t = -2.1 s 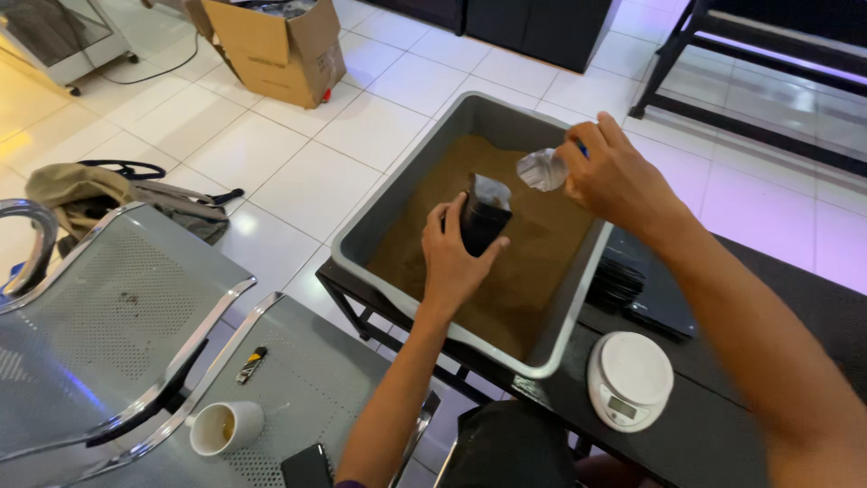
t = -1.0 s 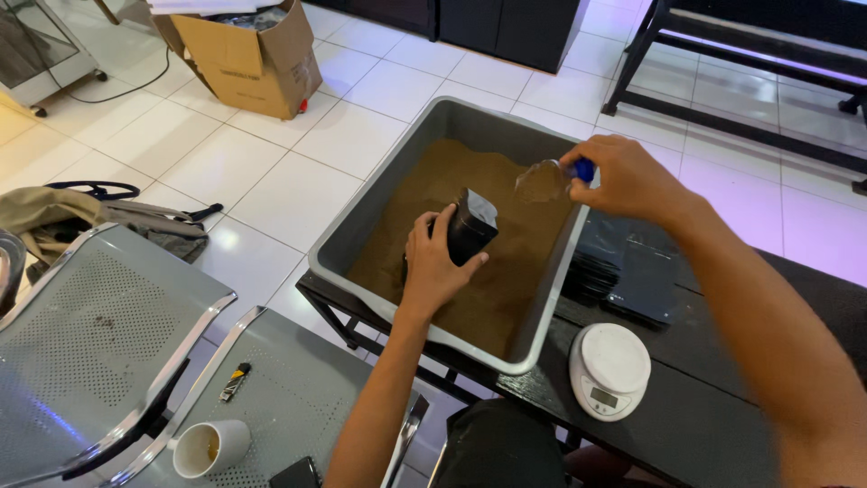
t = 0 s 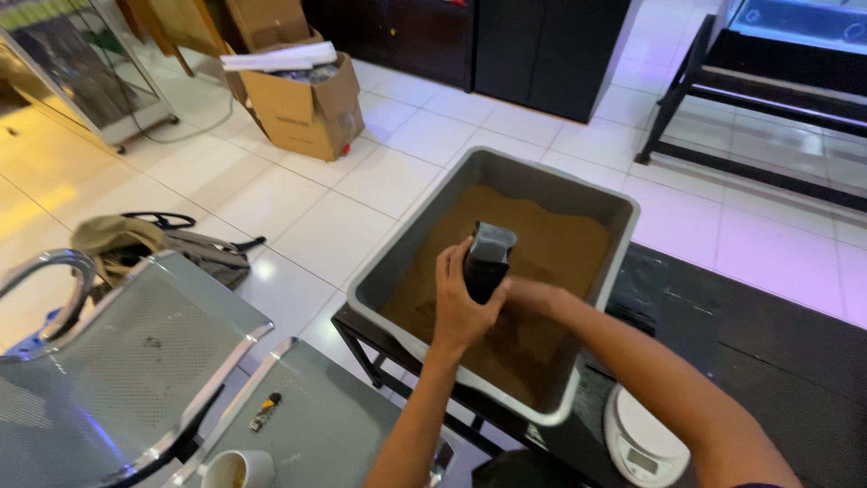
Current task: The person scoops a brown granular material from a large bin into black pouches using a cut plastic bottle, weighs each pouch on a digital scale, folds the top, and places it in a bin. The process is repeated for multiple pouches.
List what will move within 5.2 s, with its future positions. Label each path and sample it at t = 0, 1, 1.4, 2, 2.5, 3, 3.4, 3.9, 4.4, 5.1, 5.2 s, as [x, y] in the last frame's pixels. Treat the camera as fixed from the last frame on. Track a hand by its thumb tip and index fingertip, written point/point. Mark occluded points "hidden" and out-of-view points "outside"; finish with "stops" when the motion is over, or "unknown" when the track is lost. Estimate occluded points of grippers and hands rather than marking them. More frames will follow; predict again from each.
cut plastic bottle scoop with blue cap: hidden [562, 244] [554, 227] [512, 316] [571, 232] [525, 240] [526, 322] [533, 318] [547, 216] [523, 297] [505, 328]
black pouch: [486, 264] [505, 283] [498, 276] [476, 260] [498, 272] [499, 278] [468, 253] [477, 255] [496, 266] [480, 258] [482, 256]
left hand: [508, 286]/[471, 238] [518, 314]/[493, 256] [513, 302]/[484, 251] [496, 279]/[459, 236] [512, 301]/[486, 249] [518, 303]/[491, 250] [491, 271]/[452, 232] [499, 274]/[461, 234] [513, 293]/[484, 245] [503, 280]/[467, 237] [505, 271]/[468, 231]
right hand: [518, 304]/[516, 290] [587, 245]/[578, 221] [579, 230]/[569, 212] [511, 323]/[507, 313] [600, 236]/[587, 213] [560, 236]/[544, 222] [542, 320]/[538, 312] [551, 312]/[540, 305] [572, 214]/[557, 197] [547, 298]/[538, 280] [514, 318]/[513, 295]

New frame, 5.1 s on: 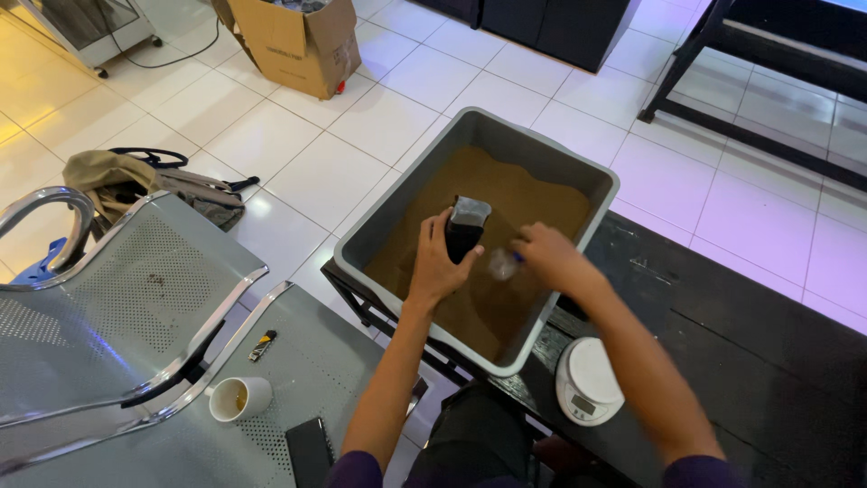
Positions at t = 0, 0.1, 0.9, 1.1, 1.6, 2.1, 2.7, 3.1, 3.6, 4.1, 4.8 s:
cut plastic bottle scoop with blue cap: [504, 263] [484, 290] [479, 296] stops
black pouch: [463, 230] [465, 229] [687, 356] [691, 417] [667, 413] [610, 373] [602, 371] [602, 371] [604, 347] [566, 315] [557, 318]
left hand: [482, 253]/[452, 211] [485, 246]/[453, 205] [686, 377]/[686, 321] [686, 412]/[699, 371] [648, 380]/[668, 376] [571, 361]/[587, 341] [548, 361]/[558, 351] [553, 354]/[561, 341] [573, 349]/[574, 354] [557, 334]/[558, 329] [543, 334]/[545, 322]
right hand: [524, 267]/[518, 250] [492, 284]/[494, 262] [696, 385]/[698, 385] [706, 439]/[714, 438] [692, 431]/[695, 428] [632, 397]/[642, 386] [635, 409]/[639, 397] [638, 408]/[646, 394] [622, 395]/[645, 374] [594, 360]/[628, 321] [590, 356]/[606, 332]

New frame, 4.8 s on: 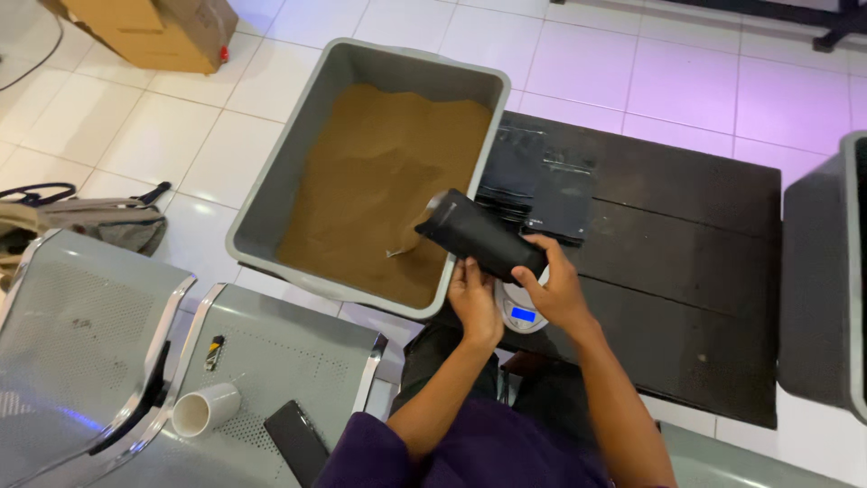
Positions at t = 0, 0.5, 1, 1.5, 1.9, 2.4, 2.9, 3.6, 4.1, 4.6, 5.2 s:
black pouch: [481, 239] [542, 268] [540, 269] [540, 269] [544, 273] [508, 235] [476, 222] [491, 230] [545, 267] stops
left hand: [472, 258]/[472, 246] [508, 266]/[515, 259] [476, 254]/[487, 247] [486, 261]/[495, 253] [519, 270]/[519, 258] [490, 246]/[494, 247] [480, 240]/[481, 231] [476, 244]/[481, 235] [516, 264]/[521, 258] [487, 260]/[496, 250] [488, 267]/[493, 250]
right hand: [515, 267]/[527, 238] [563, 278]/[561, 280] [573, 289]/[574, 272] [573, 290]/[574, 277] [567, 282]/[571, 277] [529, 285]/[561, 242] [513, 254]/[522, 206] [537, 253]/[539, 240] [564, 280]/[568, 276] [573, 295]/[576, 279] [574, 298]/[576, 283]

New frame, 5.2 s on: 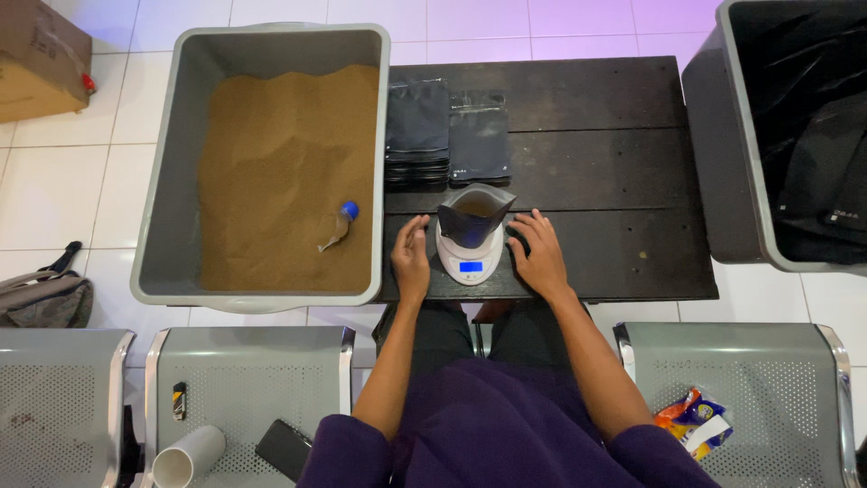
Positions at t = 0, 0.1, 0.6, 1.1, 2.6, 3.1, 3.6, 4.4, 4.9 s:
black pouch: [473, 220] [473, 220] [448, 200] [393, 194] [476, 212] [476, 212] [476, 212] [477, 213] [547, 214]
left hand: [419, 233]/[420, 215] [426, 234]/[417, 213] [429, 219]/[435, 213] [398, 212]/[400, 199] [423, 227]/[423, 209] [415, 224]/[423, 209] [419, 226]/[426, 211] [440, 222]/[436, 201] [515, 210]/[516, 201]
right hand: [510, 239]/[508, 223] [510, 235]/[511, 219] [483, 232]/[487, 208] [427, 220]/[420, 171] [519, 223]/[517, 208] [513, 228]/[510, 220] [513, 230]/[510, 223] [510, 225]/[511, 212] [569, 218]/[571, 217]

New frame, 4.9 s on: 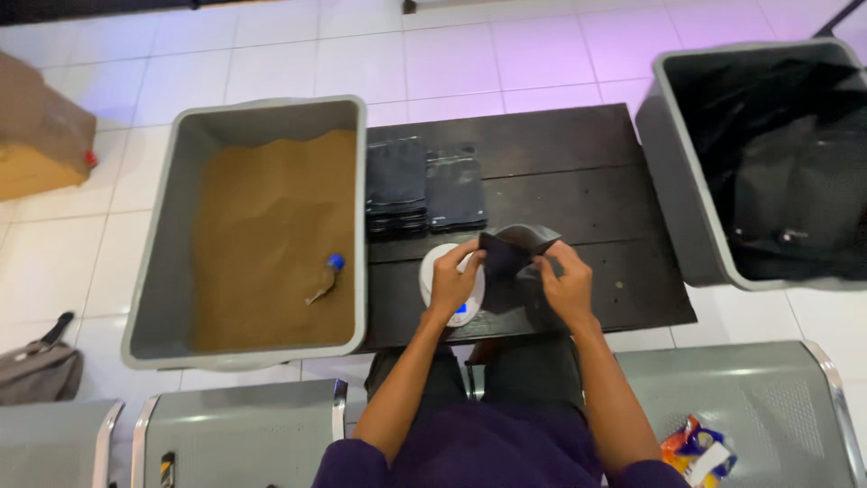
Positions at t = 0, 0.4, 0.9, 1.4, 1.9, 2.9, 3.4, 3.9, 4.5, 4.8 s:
black pouch: [515, 253] [548, 271] [557, 274] [554, 269] [554, 272] [550, 278] [559, 258] [844, 193] [837, 173] [824, 177]
left hand: [484, 252]/[484, 244] [529, 256]/[533, 251] [562, 276]/[561, 253] [560, 260]/[568, 256] [572, 263]/[574, 259] [564, 263]/[578, 255] [581, 245]/[560, 264] outside outside outside
right hand: [536, 256]/[537, 255] [580, 270]/[584, 273] [566, 278]/[582, 266] [570, 264]/[574, 259] [569, 263]/[574, 259] [583, 270]/[579, 262] [556, 291]/[618, 255] [837, 219]/outside [856, 224]/outside [854, 213]/outside

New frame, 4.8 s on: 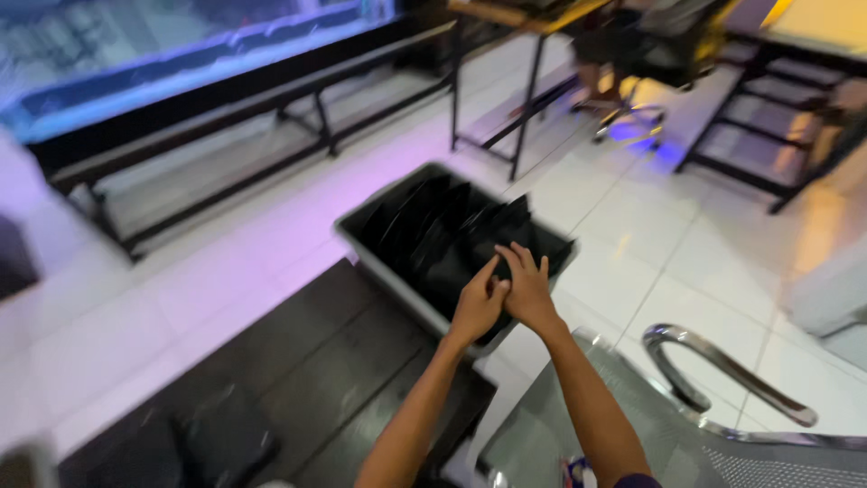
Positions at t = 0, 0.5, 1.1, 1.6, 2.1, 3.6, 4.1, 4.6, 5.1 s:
black pouch: [230, 431] [230, 431] [220, 434] outside outside outside outside outside outside
left hand: [506, 284]/[496, 260] outside/[250, 472] outside outside outside outside outside outside outside
right hand: [493, 278]/[494, 246] [278, 482]/[256, 458] [241, 463]/[240, 459] [297, 456]/[287, 471] outside outside outside outside outside

